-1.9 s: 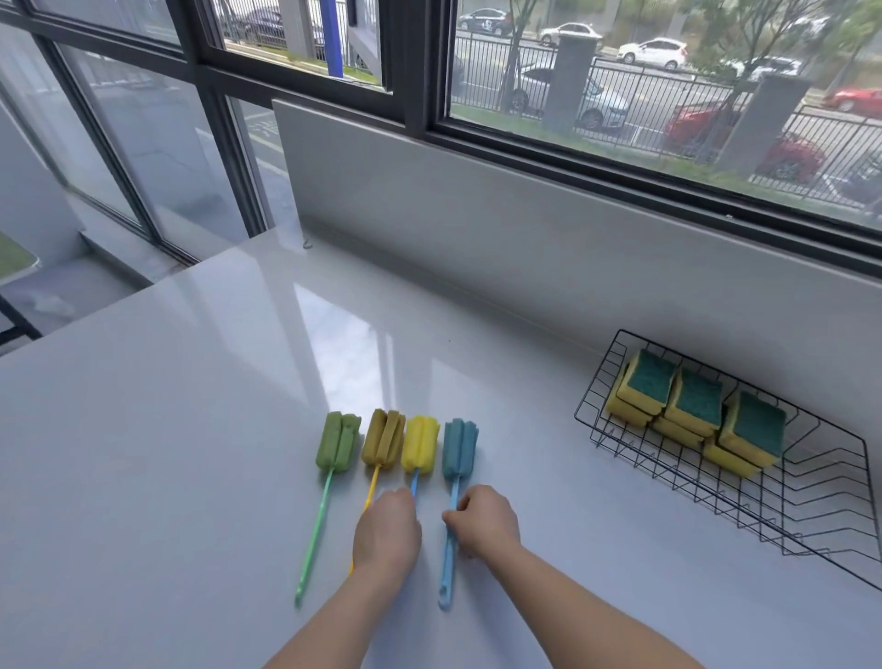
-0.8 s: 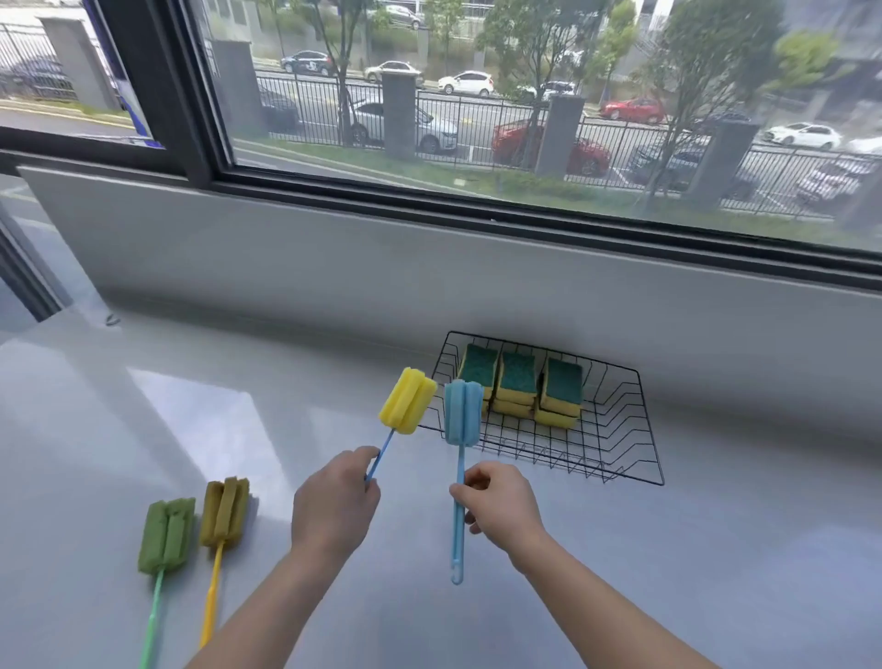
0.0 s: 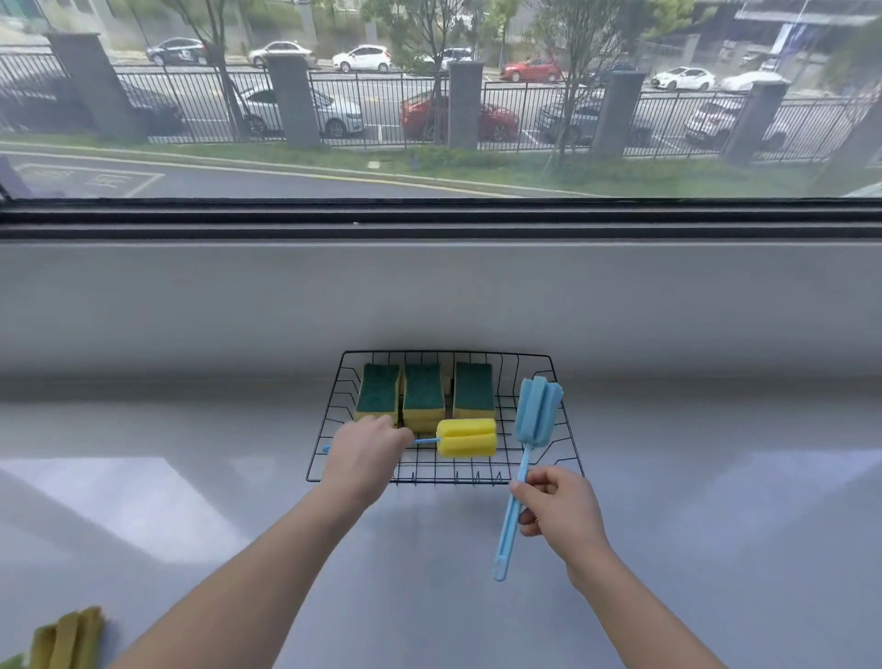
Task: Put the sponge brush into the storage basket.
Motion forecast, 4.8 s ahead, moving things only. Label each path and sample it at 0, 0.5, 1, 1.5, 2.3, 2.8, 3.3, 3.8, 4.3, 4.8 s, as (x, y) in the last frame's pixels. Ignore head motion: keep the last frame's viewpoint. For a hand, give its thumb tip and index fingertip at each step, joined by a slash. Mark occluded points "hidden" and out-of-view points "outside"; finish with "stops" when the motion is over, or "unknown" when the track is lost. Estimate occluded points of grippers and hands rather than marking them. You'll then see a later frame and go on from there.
yellow sponge brush with blue handle: (444, 440) (460, 449) stops
blue sponge brush: (531, 441) (537, 434) (528, 436) (516, 423) (470, 453) (464, 459) (462, 456) (470, 455) stops
left hand: (374, 449)/(393, 449) (398, 447)/(417, 445) (397, 445)/(409, 447) (472, 485)/(466, 460) (394, 447)/(399, 442) (399, 439)/(413, 437) (401, 449)/(400, 430) (314, 506)/(312, 472) (162, 614)/(157, 575) outside
right hand: (513, 485)/(517, 491) (521, 468)/(524, 474) (511, 468)/(513, 473) (478, 446)/(478, 451) (520, 460)/(518, 433) (507, 458)/(508, 446) (491, 445)/(492, 432) (402, 478)/(406, 454) (261, 555)/(267, 524) outside

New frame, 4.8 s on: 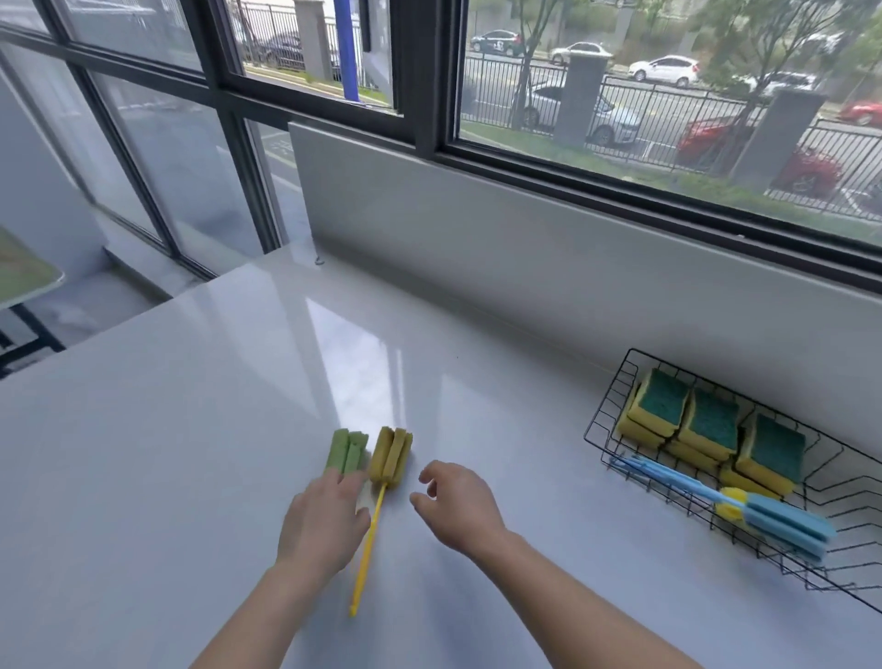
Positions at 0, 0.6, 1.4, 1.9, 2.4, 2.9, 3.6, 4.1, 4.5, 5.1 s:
green sponge brush: (340, 465) (337, 485) (464, 441) (608, 442) (728, 456) (742, 481) (785, 482) (750, 475) (746, 484) (756, 483)
mustard sponge brush with orange handle: (384, 480) (386, 481) (530, 454) (693, 476) (855, 531) outside (876, 511) (777, 487) (737, 513) (740, 513)
left hand: (363, 499)/(363, 476) (323, 514)/(327, 504) (439, 468)/(449, 457) (572, 453)/(588, 443) (685, 437)/(699, 443) (698, 454)/(712, 461) (771, 512)/(784, 499) (690, 459)/(699, 455) (667, 459)/(684, 462) (661, 435)/(665, 424)
right hand: (417, 491)/(421, 477) (380, 516)/(387, 521) (528, 494)/(520, 498) (684, 512)/(676, 522) (834, 559)/(825, 564) (853, 569)/(845, 572) (815, 505)/(804, 506) (824, 569)/(824, 545) (853, 580)/(854, 555) (853, 526)/(847, 514)

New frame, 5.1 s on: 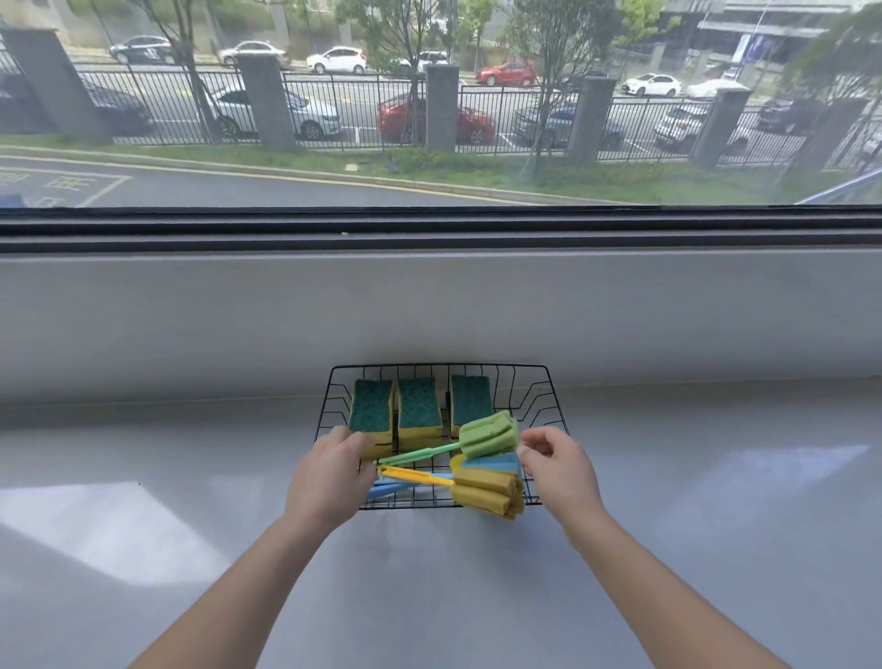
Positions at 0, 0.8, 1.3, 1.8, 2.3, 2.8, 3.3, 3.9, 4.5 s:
left hand: (369, 457)/(372, 440) (372, 434)/(362, 391) (376, 443)/(359, 395) (395, 432)/(366, 378) (402, 444)/(403, 380) (395, 444)/(404, 385) (395, 443)/(404, 387) (364, 438)/(351, 391) (356, 434)/(354, 391)
right hand: (523, 449)/(518, 440) (462, 397)/(489, 402) (451, 397)/(471, 396) (447, 397)/(466, 396) (447, 395)/(471, 393) (442, 405)/(471, 389) (443, 403)/(472, 388) (445, 389)/(471, 393) (454, 385)/(476, 393)

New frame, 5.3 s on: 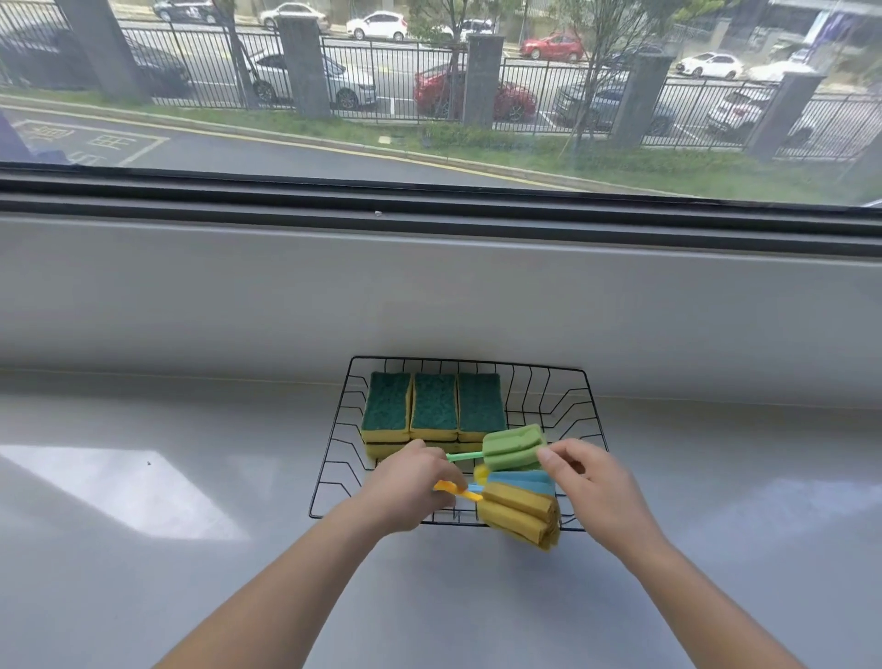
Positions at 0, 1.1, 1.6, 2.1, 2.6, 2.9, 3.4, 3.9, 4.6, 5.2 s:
green sponge brush: (489, 452) (463, 456) (462, 464) (462, 466) (457, 464) (459, 463) (453, 467) (465, 463) stops
mustard sponge brush with orange handle: (487, 501) (475, 468) (476, 470) (474, 471) (470, 473) (472, 469) (465, 469) (478, 467) stops
left hand: (459, 495)/(468, 478) (428, 481)/(430, 451) (436, 492)/(438, 453) (431, 498)/(436, 460) (439, 492)/(435, 472) (439, 472)/(443, 470) (442, 474)/(447, 458) (449, 481)/(456, 472) (453, 483)/(460, 473) (359, 457)/(363, 432)
right hand: (542, 450)/(538, 466) (502, 439)/(530, 420) (506, 437)/(524, 418) (503, 438)/(518, 420) (522, 430)/(527, 411) (523, 435)/(522, 417) (530, 432)/(540, 420) (550, 425)/(547, 421) (560, 420)/(511, 445) (543, 410)/(517, 438)

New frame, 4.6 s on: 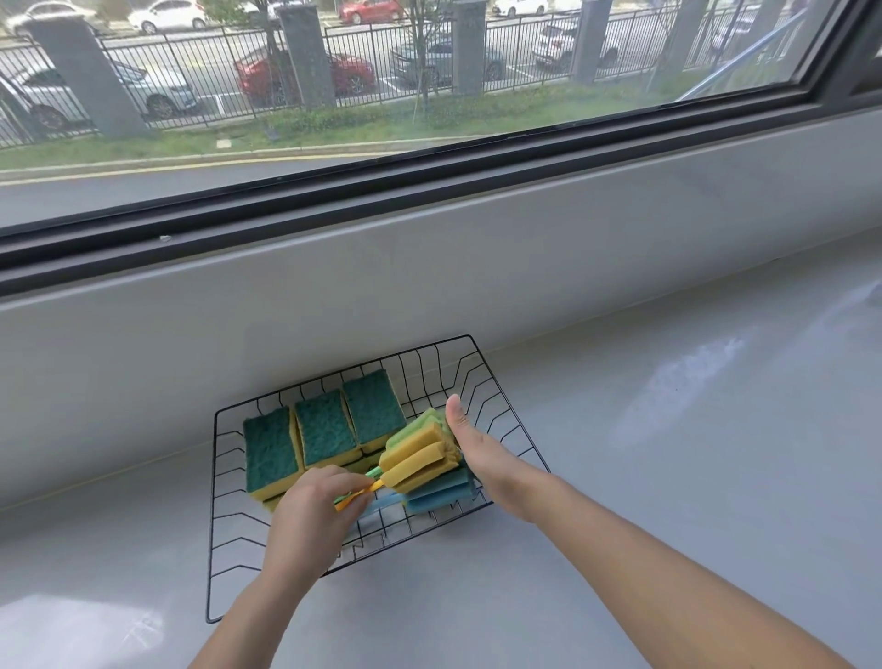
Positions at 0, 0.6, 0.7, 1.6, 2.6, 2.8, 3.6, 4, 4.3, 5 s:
left hand: (370, 496)/(374, 483) (254, 515)/(251, 486) (253, 517)/(235, 481) (239, 533)/(253, 525) (270, 545)/(282, 549) (272, 541)/(287, 536) (324, 528)/(320, 515) (325, 548)/(316, 527) (323, 530)/(331, 505) (313, 519)/(326, 517)
right hand: (449, 393)/(417, 433) (431, 389)/(424, 423) (427, 390)/(423, 423) (433, 389)/(419, 425) (430, 396)/(418, 420) (429, 398)/(416, 422) stops

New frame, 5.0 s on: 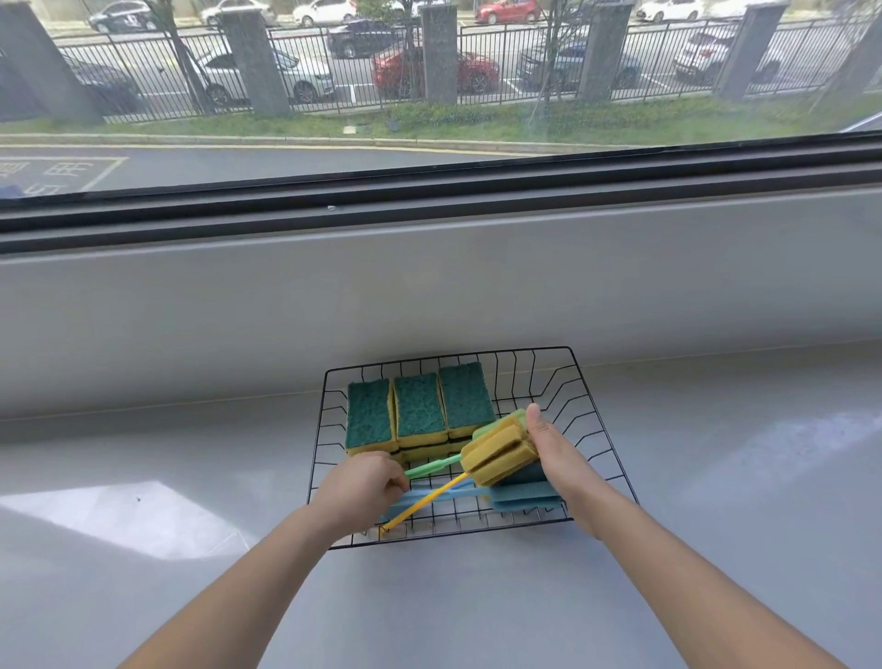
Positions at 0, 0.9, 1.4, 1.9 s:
left hand: (398, 481)/(409, 483) (337, 480)/(351, 473) (432, 500)/(430, 493) (436, 476)/(440, 467)
right hand: (531, 402)/(506, 422) (539, 394)/(522, 406) (549, 394)/(525, 410) (542, 396)/(512, 417)

